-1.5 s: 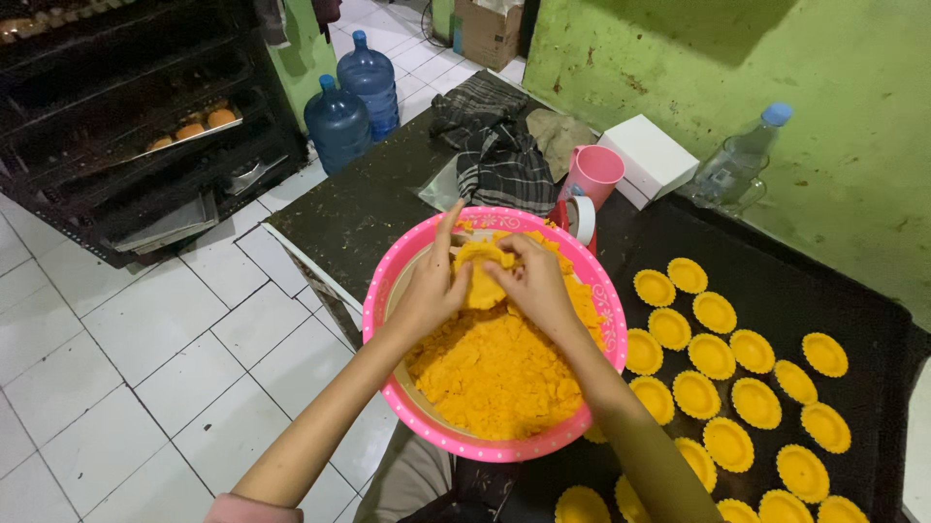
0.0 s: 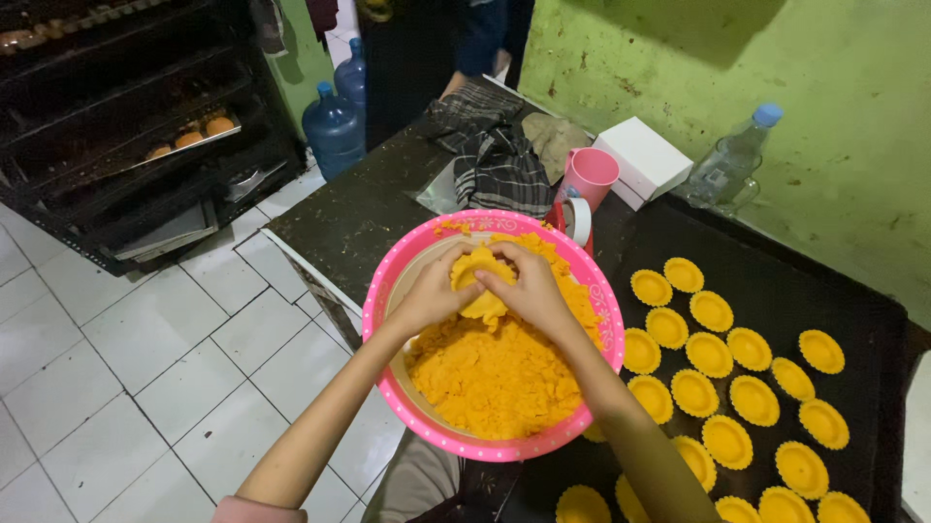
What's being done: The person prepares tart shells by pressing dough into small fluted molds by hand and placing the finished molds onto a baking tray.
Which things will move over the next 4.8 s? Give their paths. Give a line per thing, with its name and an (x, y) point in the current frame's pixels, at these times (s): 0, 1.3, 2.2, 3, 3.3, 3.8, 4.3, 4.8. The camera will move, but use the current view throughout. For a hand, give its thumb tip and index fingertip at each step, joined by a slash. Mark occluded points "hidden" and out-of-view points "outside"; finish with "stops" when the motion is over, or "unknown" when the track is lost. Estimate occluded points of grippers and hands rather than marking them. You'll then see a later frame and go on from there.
fluted tart mold with yellow dough: (483, 282) (469, 280) (463, 279) (465, 283) (470, 295) (468, 275) (478, 281) (472, 296)
left hand: (488, 286)/(484, 245) (461, 244)/(477, 266) (458, 240)/(477, 255) (462, 243)/(471, 257) (474, 255)/(483, 272) (478, 273)/(483, 243) (470, 244)/(493, 248) (471, 254)/(497, 257)
right hand: (475, 273)/(481, 248) (460, 304)/(476, 250) (464, 298)/(476, 259) (468, 295)/(472, 262) (495, 254)/(487, 261) (507, 246)/(502, 236) (481, 265)/(484, 260) (470, 278)/(475, 266)

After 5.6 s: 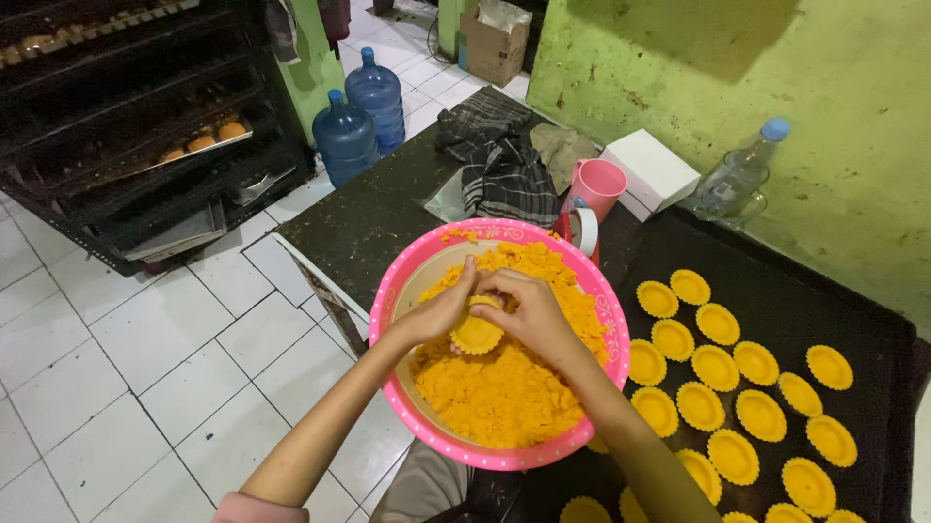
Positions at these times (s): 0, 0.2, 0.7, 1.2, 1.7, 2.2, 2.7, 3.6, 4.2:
fluted tart mold with yellow dough: (476, 325) (475, 323) (474, 316) (465, 316) (463, 343) (473, 297) (474, 283) (488, 300) (492, 300)
left hand: (492, 237)/(515, 270) (479, 233)/(505, 263) (494, 266)/(510, 269) (456, 246)/(492, 282) (471, 254)/(496, 301) (488, 279)/(486, 270) (482, 273)/(493, 267) (488, 304)/(495, 273) (481, 288)/(487, 274)
right hand: (470, 307)/(476, 294) (472, 304)/(479, 296) (471, 299)/(478, 285) (484, 297)/(478, 286) (477, 323)/(471, 314) (514, 270)/(507, 250) (511, 268)/(504, 257) (496, 288)/(499, 275) (491, 284)/(501, 272)

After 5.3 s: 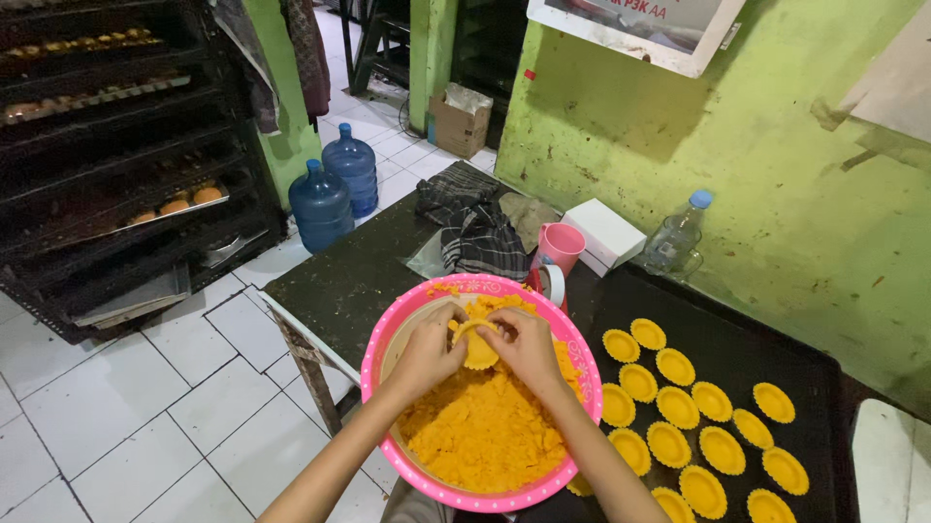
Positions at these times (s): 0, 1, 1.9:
fluted tart mold with yellow dough: (477, 344) (468, 339) (467, 370)
left hand: (466, 336)/(468, 319) (478, 336)/(478, 314) (476, 368)/(491, 351)
right hand: (479, 329)/(486, 322) (465, 339)/(476, 308) (479, 352)/(476, 342)

